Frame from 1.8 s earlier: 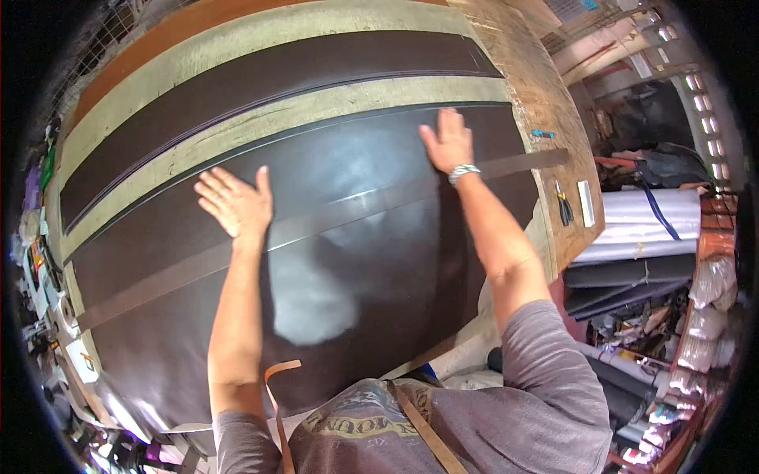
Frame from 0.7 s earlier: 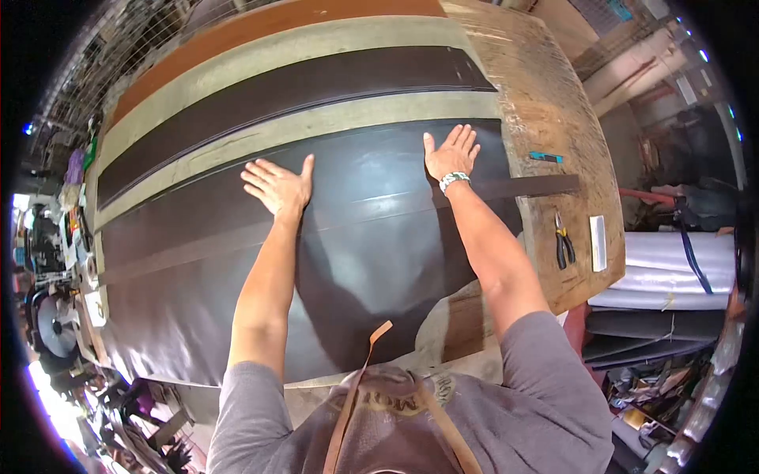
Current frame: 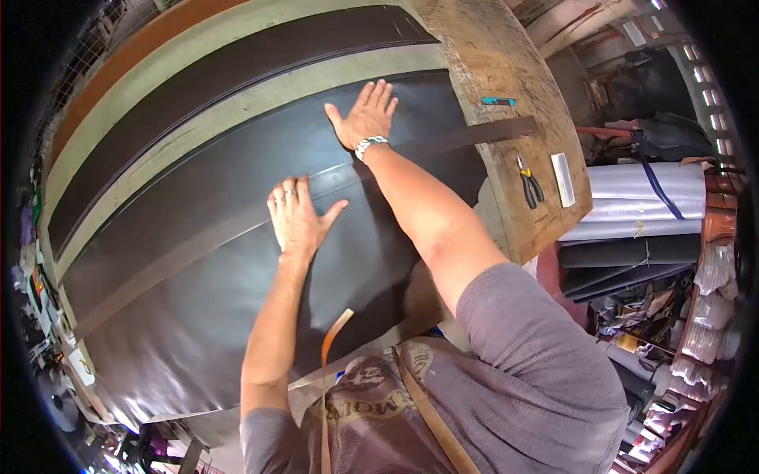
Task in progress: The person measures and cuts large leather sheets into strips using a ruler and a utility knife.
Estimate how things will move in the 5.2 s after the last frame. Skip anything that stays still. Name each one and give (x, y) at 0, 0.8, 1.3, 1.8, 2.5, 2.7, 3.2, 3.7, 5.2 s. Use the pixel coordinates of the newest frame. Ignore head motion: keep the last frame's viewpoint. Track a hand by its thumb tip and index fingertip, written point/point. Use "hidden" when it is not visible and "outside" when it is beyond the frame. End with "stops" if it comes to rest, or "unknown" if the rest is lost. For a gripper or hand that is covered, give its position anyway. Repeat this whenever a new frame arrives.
teal utility knife: (498, 102) (495, 109) (519, 94) (537, 93) (273, 107) (234, 111) (106, 243) (63, 314) (78, 323)
left hand: (344, 205)/(305, 178) (380, 185)/(344, 171) (438, 162)/(417, 140) (216, 272)/(177, 266) (129, 239)/(107, 231) (127, 240)/(103, 232) (95, 320)/(82, 320) (93, 326)/(83, 333) (97, 324)/(83, 333)
right hand: (330, 106)/(375, 82) (509, 110)/(500, 97) (508, 83)/(501, 92) (523, 85)/(514, 90) (252, 87)/(267, 92) (219, 90)/(240, 93) (102, 238)/(124, 230) (65, 331)/(70, 323) (74, 328)/(74, 322)

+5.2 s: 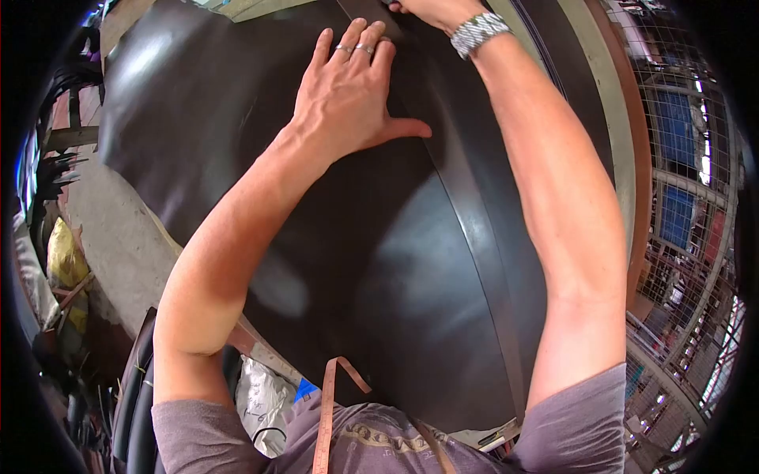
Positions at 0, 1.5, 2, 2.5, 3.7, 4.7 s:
teal utility knife: (390, 4) (537, 382) hidden hidden (529, 412) (529, 412)
wide dark leather strip: hidden hidden hidden hidden (535, 278) (535, 337)
left hand: (421, 120)/(384, 35) (487, 320)/(478, 282) unknown
right hand: outside (525, 379)/(526, 376) unknown

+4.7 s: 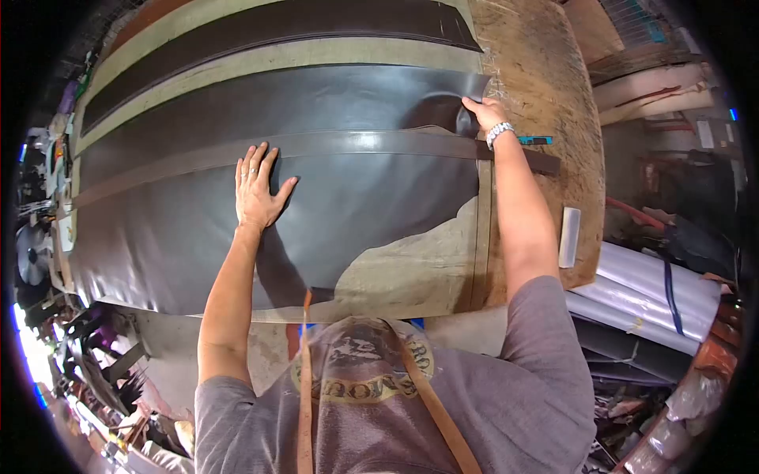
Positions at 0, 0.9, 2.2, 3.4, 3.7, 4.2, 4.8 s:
teal utility knife: (535, 140) (525, 144) (498, 131) (496, 135) (494, 133) (500, 130) (518, 135)
wide dark leather strip: (291, 102) (305, 111) (433, 119) (430, 117) (428, 117) (438, 114) (431, 115)
left hand: (293, 177)/(274, 148) (472, 120)/(464, 75) (464, 89)/(441, 76) (464, 89)/(439, 76) (464, 90)/(439, 76) (462, 90)/(440, 76) (464, 82)/(441, 69)
right hand: (461, 97)/(467, 107) (532, 144)/(527, 134) (486, 131)/(477, 124) (483, 137)/(477, 129) (483, 135)/(476, 127) (489, 133)/(482, 128) (508, 133)/(500, 130)

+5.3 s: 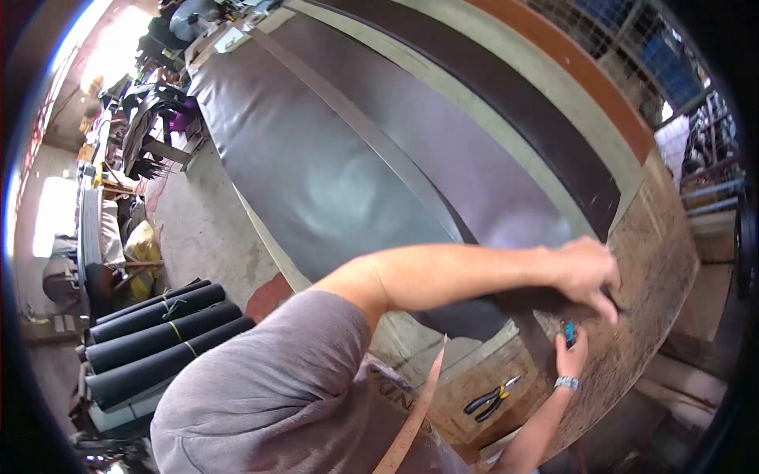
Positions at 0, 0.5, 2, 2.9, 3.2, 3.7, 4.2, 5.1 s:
long metal ruler: (382, 145) (382, 145) (382, 145) (382, 145) (382, 145) (382, 145) (414, 170) (338, 10)
large dark leather sheet: (326, 190) (326, 190) (326, 190) (326, 190) (326, 190) (326, 190) (326, 190) (359, 201)
wide dark leather strip: (433, 136) (353, 98) (457, 17) (472, 72) (499, 69) stops
left hand: (607, 326)/(601, 295) (480, 455)/(571, 399) outside (293, 9)/(288, 9) (285, 68)/(278, 53) (359, 198)/(355, 156) (362, 203)/(358, 161) (367, 119)/(358, 107)
right hand: (563, 335)/(576, 328) (567, 348)/(581, 340) (622, 157)/(622, 165) (563, 178)/(570, 193) (433, 218)/(462, 213) (426, 241)/(452, 238) (525, 343)/(545, 319) unknown

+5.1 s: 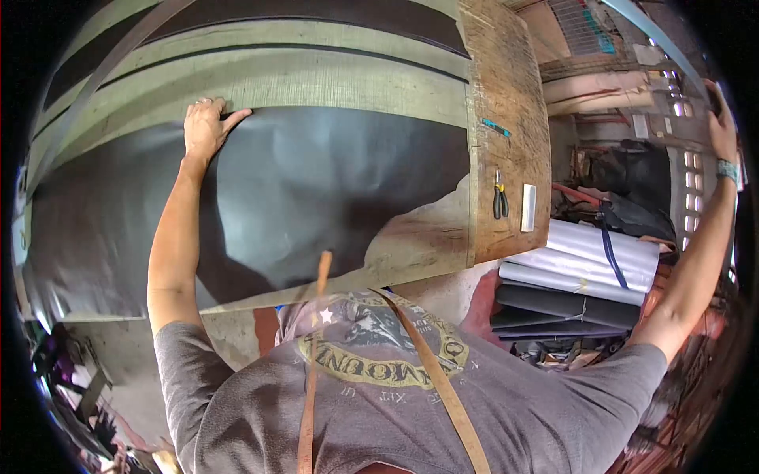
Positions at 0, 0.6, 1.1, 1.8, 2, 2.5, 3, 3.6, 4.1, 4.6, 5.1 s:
long metal ruler: (160, 14) outside (346, 54) (221, 118) (225, 115) (169, 122) (292, 114) stops
large dark leather sheet: (267, 196) (261, 170) (200, 172) (200, 172) (200, 172) (200, 172) (200, 172) (108, 203) (80, 185) (174, 158) (122, 178)
left hand: (249, 112)/(222, 112) (260, 71)/(230, 74) (412, 203)/(407, 157) (321, 232)/(295, 204) (321, 233)/(297, 209) (205, 233)/(182, 211) (40, 193)/(32, 193) unknown

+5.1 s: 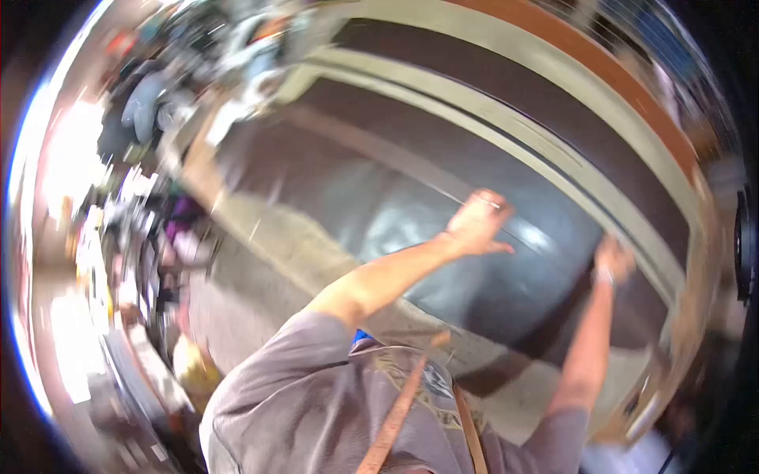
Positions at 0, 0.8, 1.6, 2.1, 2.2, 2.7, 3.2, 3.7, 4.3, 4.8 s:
long metal ruler: (457, 187) (457, 187) (457, 187) (457, 187) (457, 187) (457, 187) (457, 187) (457, 187) (410, 161) (381, 147)
large dark leather sheet: (439, 213) (494, 263) (497, 260) (498, 253) (500, 250) (439, 207) stops
left hand: (510, 251)/(508, 209) (367, 239)/(329, 254) (369, 240)/(366, 246) (374, 239)/(371, 244) (373, 240)/(370, 247) (504, 265)/(494, 238) (582, 297)/(585, 262) (531, 304)/(534, 268) (307, 148)/(288, 131) (313, 91)/(304, 85)
right hand: (605, 233)/(616, 244) (655, 279)/(661, 295) (667, 274)/(674, 292) (667, 274)/(674, 292) (668, 278)/(675, 296) (663, 270)/(672, 280) (655, 265)/(666, 278) (651, 265)/(662, 279) (440, 190)/(461, 166) (373, 167)/(392, 139)

